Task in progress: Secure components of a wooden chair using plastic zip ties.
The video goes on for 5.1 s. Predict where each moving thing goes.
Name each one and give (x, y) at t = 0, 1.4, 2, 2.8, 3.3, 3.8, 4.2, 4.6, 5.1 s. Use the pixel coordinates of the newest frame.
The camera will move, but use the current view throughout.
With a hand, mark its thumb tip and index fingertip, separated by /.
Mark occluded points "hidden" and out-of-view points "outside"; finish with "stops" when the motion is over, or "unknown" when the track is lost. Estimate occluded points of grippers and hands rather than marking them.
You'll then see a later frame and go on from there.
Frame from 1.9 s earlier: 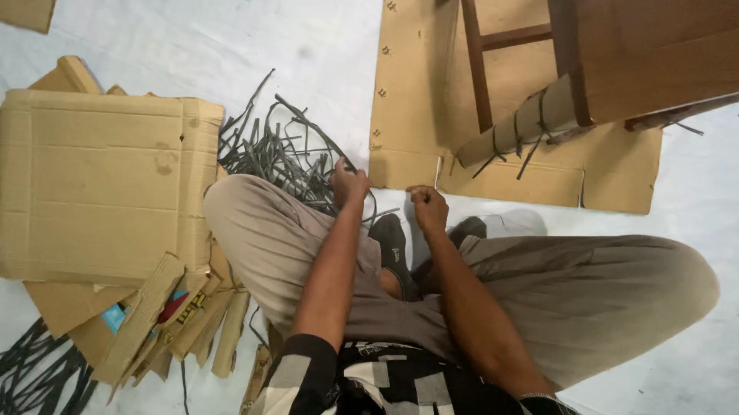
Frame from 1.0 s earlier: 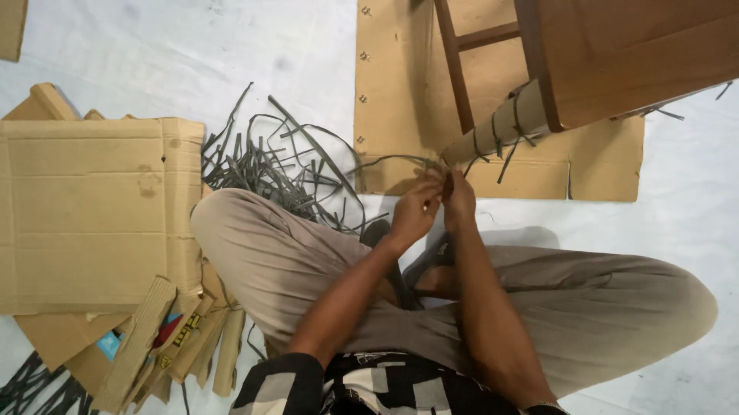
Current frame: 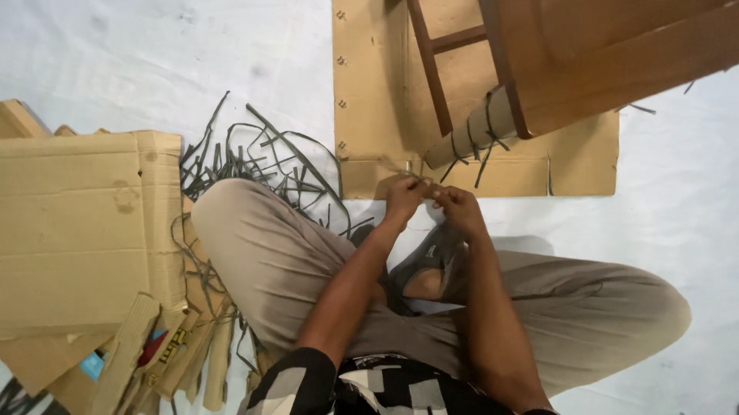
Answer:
black plastic tie strip: (426, 183) (450, 163) (441, 166) (435, 168) (439, 169) (440, 165) (438, 164) (436, 164) (439, 157)
left hand: (427, 182)/(425, 186) (423, 149)/(419, 147) (427, 156)/(430, 153) (440, 171)/(434, 170) (436, 174)/(435, 169) (430, 170)/(433, 172) (427, 167)/(426, 165) (427, 164)/(425, 165) (410, 156)/(424, 158)
right hand: (435, 195)/(434, 201) (473, 158)/(469, 170) (452, 169)/(451, 175) (434, 178)/(432, 183) (451, 168)/(448, 175) stops

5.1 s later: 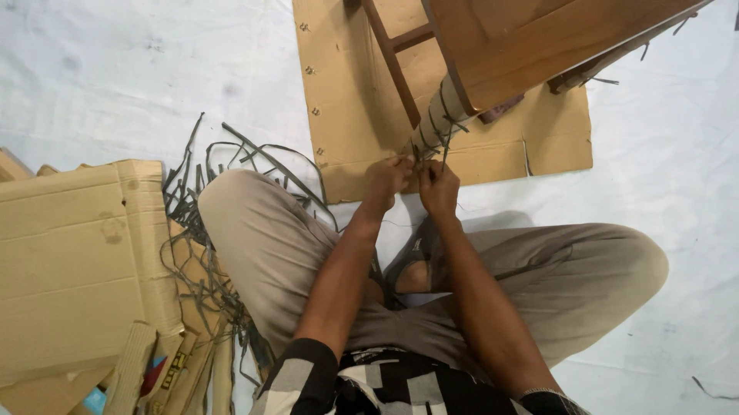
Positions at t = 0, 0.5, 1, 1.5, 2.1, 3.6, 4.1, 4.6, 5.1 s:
left hand: (389, 160)/(404, 161) (414, 160)/(413, 160) (415, 172)/(412, 169) (412, 169)/(398, 165) (405, 155)/(392, 159) (418, 173)/(412, 178) (415, 165)/(409, 164) stops
right hand: (424, 167)/(422, 169) (422, 166)/(425, 165) (421, 171)/(420, 169) (421, 173)/(424, 168) (436, 164)/(439, 167) (422, 171)/(423, 165) stops

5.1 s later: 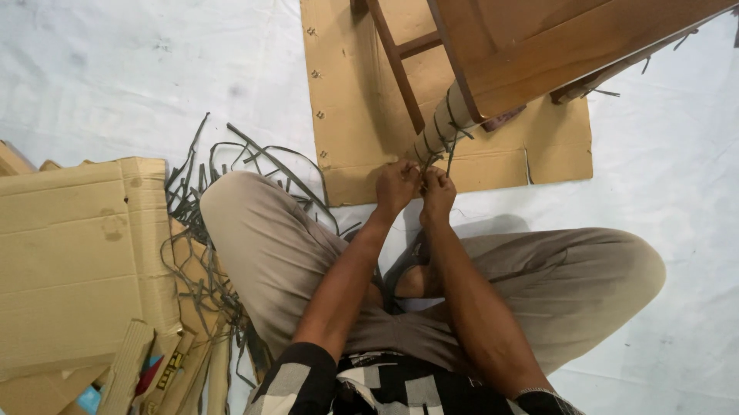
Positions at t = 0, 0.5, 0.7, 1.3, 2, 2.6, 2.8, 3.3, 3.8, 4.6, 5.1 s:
left hand: (417, 171)/(417, 167) (418, 171)/(414, 170) (420, 180)/(423, 174) (415, 176)/(414, 174) (416, 167)/(413, 165) (409, 160)/(408, 161) (409, 159)/(408, 162) (414, 165)/(417, 168) (427, 169)/(412, 167) (404, 177)/(400, 175) (349, 189)/(347, 182)
right hand: (426, 170)/(427, 170) (422, 173)/(422, 166) (426, 173)/(425, 165) (425, 168)/(422, 171) (423, 170)/(422, 170) (427, 170)/(424, 181) (425, 173)/(423, 183) (420, 181)/(418, 185) (426, 184)/(423, 189) (428, 189)/(423, 191) (393, 192)/(391, 196)

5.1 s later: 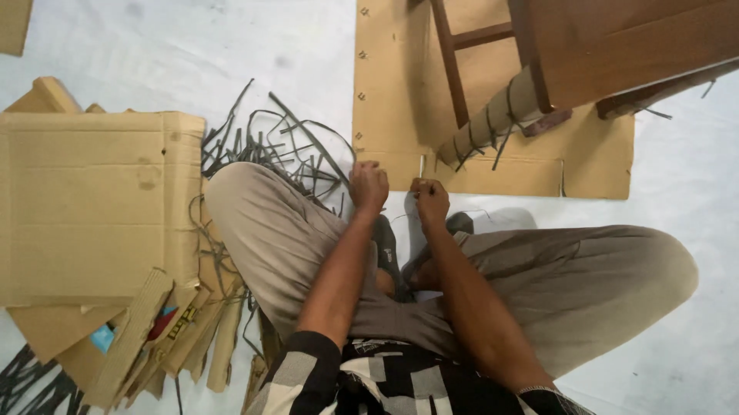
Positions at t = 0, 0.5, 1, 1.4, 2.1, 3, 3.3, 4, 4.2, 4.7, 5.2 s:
black plastic tie strip: hidden hidden (316, 180) (350, 157) (396, 188) (359, 149) (399, 165) (438, 177) (471, 195) (487, 161) (451, 143)
long bent black plastic strip: (312, 126) (312, 126) (312, 126) (315, 122) (334, 137) (361, 132) stops
left hand: (380, 172)/(378, 165) (348, 176)/(328, 166) (339, 175)/(316, 175) (369, 169)/(366, 157) (435, 213)/(430, 213) (359, 154)/(355, 157) (389, 137)/(386, 137) (406, 151)/(401, 149) (417, 154)/(415, 149) (450, 154)/(452, 130) (445, 143)/(446, 133)
right hand: (423, 181)/(420, 185) (409, 183)/(406, 187) (412, 185)/(410, 188) (413, 183)/(411, 185) (419, 183)/(419, 187) (409, 185)/(409, 185) (420, 167)/(415, 166) (447, 178)/(448, 185) (486, 188)/(486, 193) (492, 151)/(489, 158) (478, 162)/(478, 166)

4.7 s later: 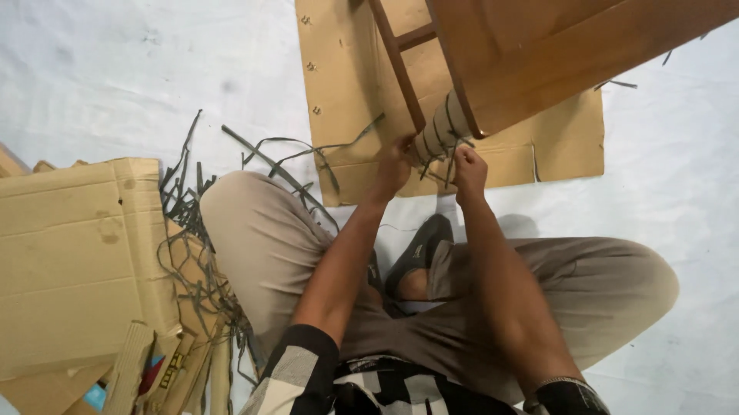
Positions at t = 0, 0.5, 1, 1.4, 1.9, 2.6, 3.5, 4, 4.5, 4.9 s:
black plastic tie strip: (454, 159) (416, 144) (416, 164) (413, 171) (408, 179) stops
left hand: (415, 158)/(414, 134) (409, 147)/(409, 136) (405, 158)/(394, 161) (403, 172)/(399, 176) (410, 186)/(407, 184) (411, 184)/(408, 180) (402, 179)/(401, 181) (405, 183)/(403, 180) (396, 169)/(400, 178) (408, 175)/(406, 179)
right hand: (458, 148)/(456, 155) (448, 158)/(448, 162) (446, 166)/(440, 172) (426, 188)/(424, 190) (416, 197)/(414, 193) (414, 196)/(412, 197) (415, 182)/(420, 189) (412, 189)/(414, 189) (415, 187)/(417, 187) (423, 183)/(421, 184)

